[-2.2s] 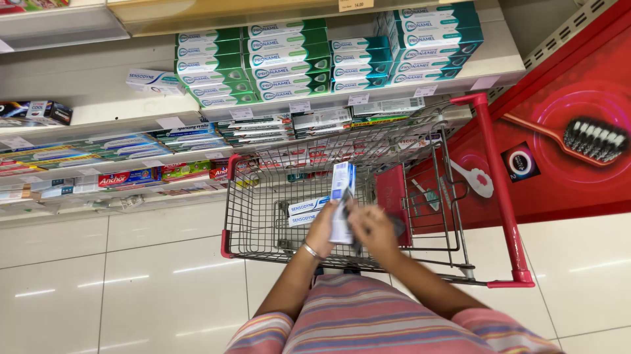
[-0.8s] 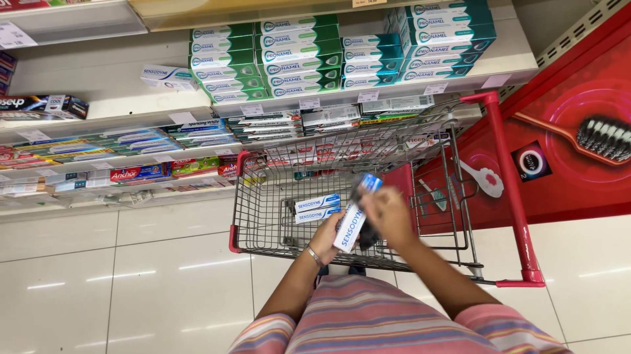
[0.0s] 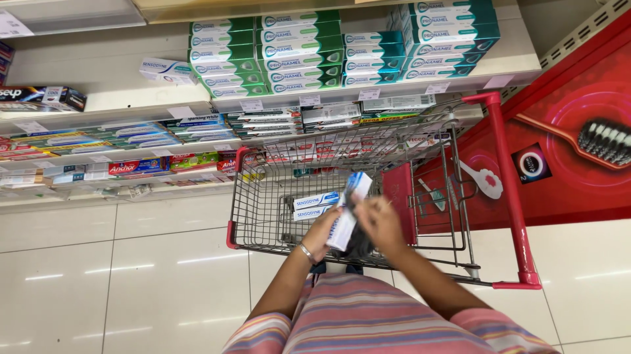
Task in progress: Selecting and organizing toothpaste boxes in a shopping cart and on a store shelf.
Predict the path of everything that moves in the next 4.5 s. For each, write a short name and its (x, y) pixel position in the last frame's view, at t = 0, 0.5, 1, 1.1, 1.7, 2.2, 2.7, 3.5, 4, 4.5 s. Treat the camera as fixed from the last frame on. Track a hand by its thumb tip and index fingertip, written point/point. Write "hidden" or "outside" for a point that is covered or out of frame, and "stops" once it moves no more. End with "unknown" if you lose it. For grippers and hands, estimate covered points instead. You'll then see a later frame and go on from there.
white and blue Sensodyne toothpaste box: (348, 211) (398, 224) (446, 230) (446, 229) (442, 106) outside outside outside outside hidden
dark plaid cloth: (360, 231) (433, 220) (432, 243) (431, 244) (443, 225) stops
left hand: (340, 210)/(350, 206) (400, 245)/(406, 223) (444, 250)/(446, 230) (442, 248)/(443, 224) (415, 130)/(432, 87) outside outside outside outside outside
right hand: (357, 212)/(353, 202) (448, 204)/(459, 200) (468, 236)/(473, 221) (465, 236)/(465, 227) (454, 124)/(485, 73) outside outside outside outside outside

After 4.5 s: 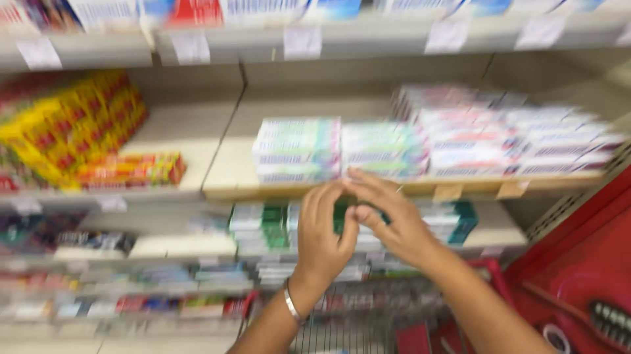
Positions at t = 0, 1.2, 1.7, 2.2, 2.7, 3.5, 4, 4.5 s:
white and blue Sensodyne toothpaste box: hidden outside outside outside outside outside (360, 337) (365, 348)
left hand: (352, 210)/(342, 187) outside outside outside (370, 350)/outside (342, 342)/outside (343, 335)/(358, 344) outside/(371, 350)
right hand: (357, 212)/(346, 183) (349, 349)/outside outside outside (436, 352)/(442, 330) outside/(370, 333) outside (383, 347)/(383, 322)

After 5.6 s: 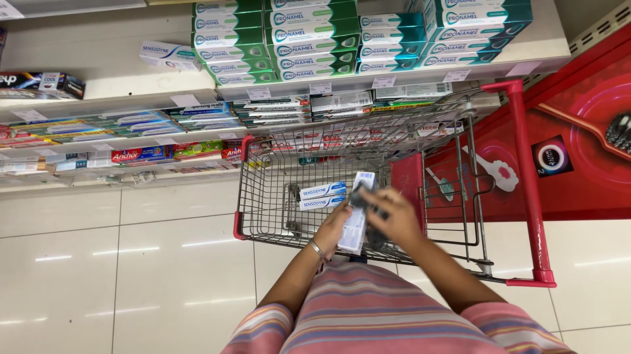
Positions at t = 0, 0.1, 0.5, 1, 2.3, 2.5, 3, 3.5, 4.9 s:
white and blue Sensodyne toothpaste box: (356, 212) (353, 209) (352, 207) (354, 212) (433, 230) (456, 233) (443, 231) (457, 125) outside
dark plaid cloth: (371, 216) (370, 217) (371, 218) (370, 220) (479, 226) (496, 236) (463, 242) stops
left hand: (350, 209)/(361, 198) (339, 207)/(349, 197) (340, 202)/(355, 204) (337, 198)/(357, 210) (431, 246)/(445, 219) (448, 243)/(466, 228) (437, 234)/(448, 223) (442, 147)/(453, 113) outside
right hand: (369, 212)/(365, 189) (362, 237)/(352, 215) (359, 243)/(346, 224) (358, 250)/(344, 230) (490, 209)/(510, 200) (516, 226)/(538, 219) (494, 235)/(502, 216) (466, 152)/(473, 108) outside

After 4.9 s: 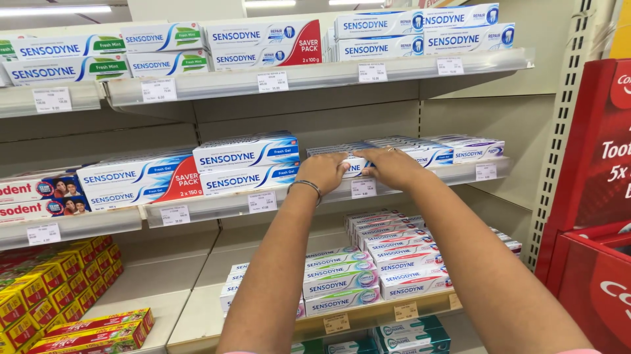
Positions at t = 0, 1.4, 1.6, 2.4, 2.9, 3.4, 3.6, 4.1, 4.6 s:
left hand: (348, 164)/(345, 155) outside outside outside outside outside outside outside outside
right hand: (362, 174)/(355, 152) outside outside outside outside outside outside outside outside

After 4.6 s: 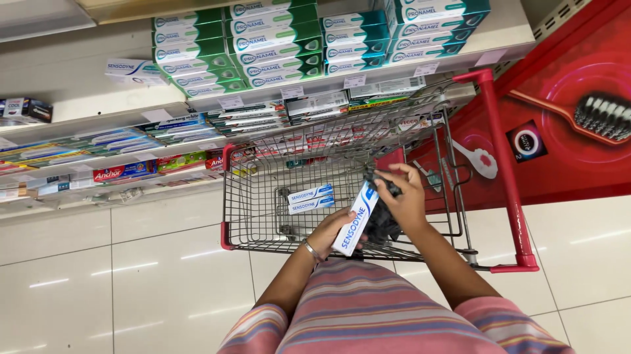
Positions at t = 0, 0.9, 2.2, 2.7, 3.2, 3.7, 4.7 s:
white and blue Sensodyne toothpaste box: (356, 218) (350, 213) (335, 198) (341, 214) (349, 213) (390, 226) (431, 209)
dark plaid cloth: (383, 211) (374, 213) (355, 220) (358, 217) (343, 228) (420, 223) (417, 226)
left hand: (352, 211)/(363, 209) (343, 209)/(355, 207) (324, 194)/(337, 200) (331, 204)/(346, 207) (333, 210)/(349, 215) (387, 216)/(396, 224) (431, 213)/(435, 215)
right hand: (376, 185)/(378, 171) (368, 188)/(369, 181) (336, 244)/(327, 230) (345, 216)/(338, 201) (343, 241)/(333, 229) (429, 199)/(434, 183) (463, 223)/(462, 211)

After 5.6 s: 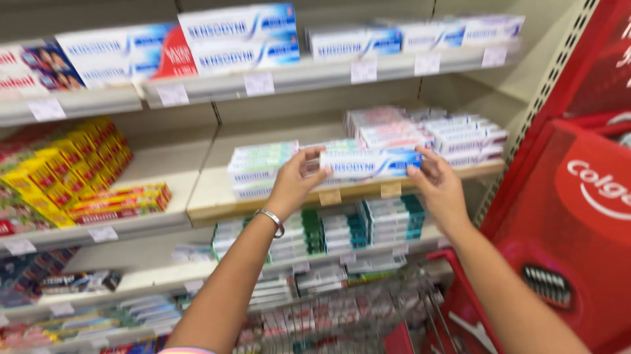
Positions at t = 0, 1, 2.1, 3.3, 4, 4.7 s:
white and blue Sensodyne toothpaste box: (370, 164) (354, 42) hidden hidden hidden hidden
left hand: (330, 174)/(327, 153) (321, 52)/(307, 32) (305, 295)/(299, 280) outside outside outside
right hand: (410, 172)/(416, 149) (387, 42)/(390, 17) (320, 278)/(314, 264) outside outside outside

